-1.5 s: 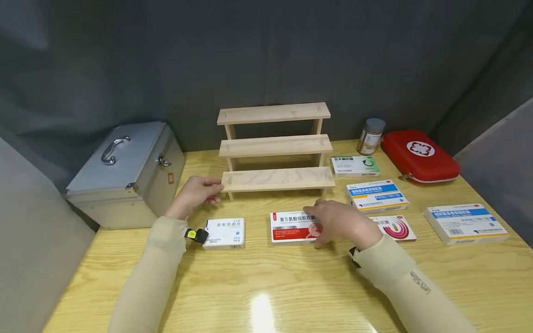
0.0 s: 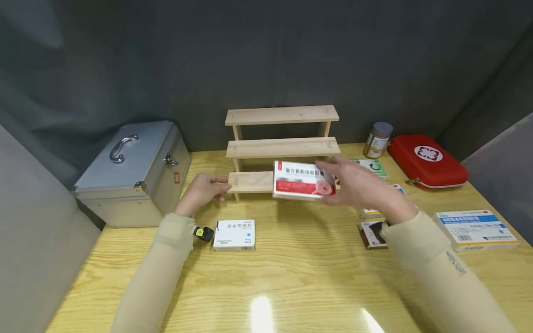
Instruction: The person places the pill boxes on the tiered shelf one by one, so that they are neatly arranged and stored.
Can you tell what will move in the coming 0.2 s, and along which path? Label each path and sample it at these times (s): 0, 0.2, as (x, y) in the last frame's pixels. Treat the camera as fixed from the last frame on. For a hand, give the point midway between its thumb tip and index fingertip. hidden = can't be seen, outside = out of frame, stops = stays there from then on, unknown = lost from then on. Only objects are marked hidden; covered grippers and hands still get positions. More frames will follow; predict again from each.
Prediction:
red and white pill box: (304, 180) (282, 132)
right hand: (323, 181) (304, 137)

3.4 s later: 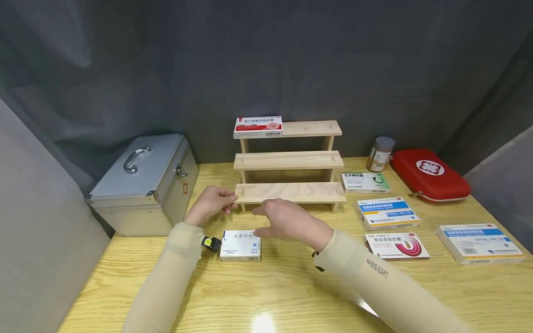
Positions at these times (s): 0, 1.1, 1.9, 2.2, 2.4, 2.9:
small white pill box: (241, 245) (243, 245) (304, 220) (325, 180) (328, 155) (318, 126)
right hand: (262, 222) (264, 246) (320, 217) (340, 181) (343, 159) (333, 126)

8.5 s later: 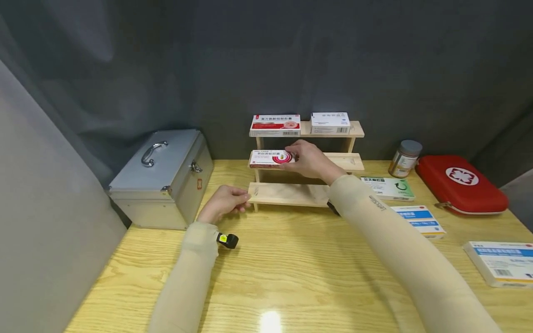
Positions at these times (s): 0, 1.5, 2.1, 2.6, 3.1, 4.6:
blue and white pill box with yellow stripe: (415, 222) (415, 222) (415, 222) (412, 222) (411, 223) (403, 172)
right hand: (291, 158) (398, 195) (423, 220) (422, 222) (423, 223) (421, 182)

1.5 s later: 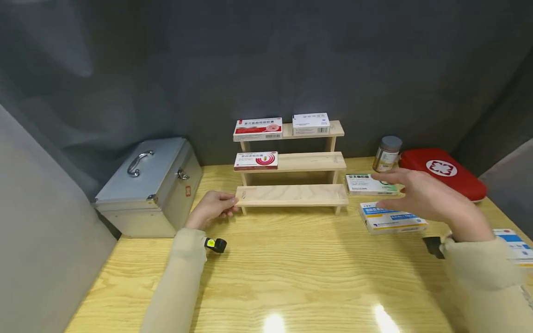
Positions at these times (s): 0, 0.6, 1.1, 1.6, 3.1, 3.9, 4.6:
blue and white pill box with yellow stripe: (393, 217) (393, 217) (393, 215) (392, 216) (381, 168) (327, 159) (316, 158)
right hand: (376, 191) (404, 213) (404, 215) (405, 216) (398, 176) (345, 162) (333, 158)

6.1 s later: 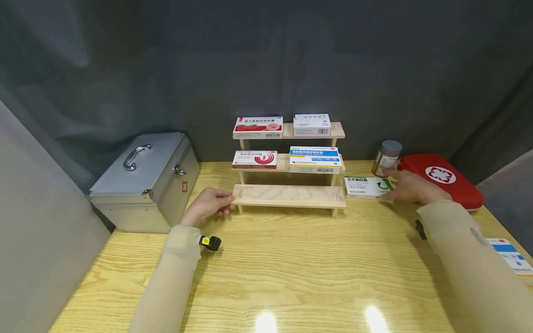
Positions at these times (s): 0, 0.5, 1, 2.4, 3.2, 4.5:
green and white pill box: (369, 188) (370, 188) (377, 194) (327, 196) (262, 195) (259, 192)
right hand: (384, 185) (384, 189) (395, 194) (345, 198) (282, 193) (278, 190)

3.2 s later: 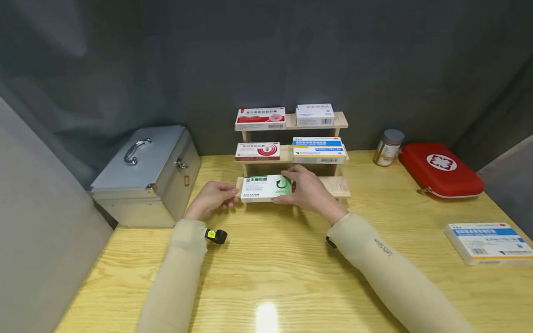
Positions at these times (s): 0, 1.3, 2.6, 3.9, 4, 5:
large blue and white pill box with barcode: (490, 243) (490, 243) (490, 243) (492, 244) (491, 245) (441, 212)
right hand: (286, 186) (282, 182) (499, 232) (495, 243) (495, 243) (450, 217)

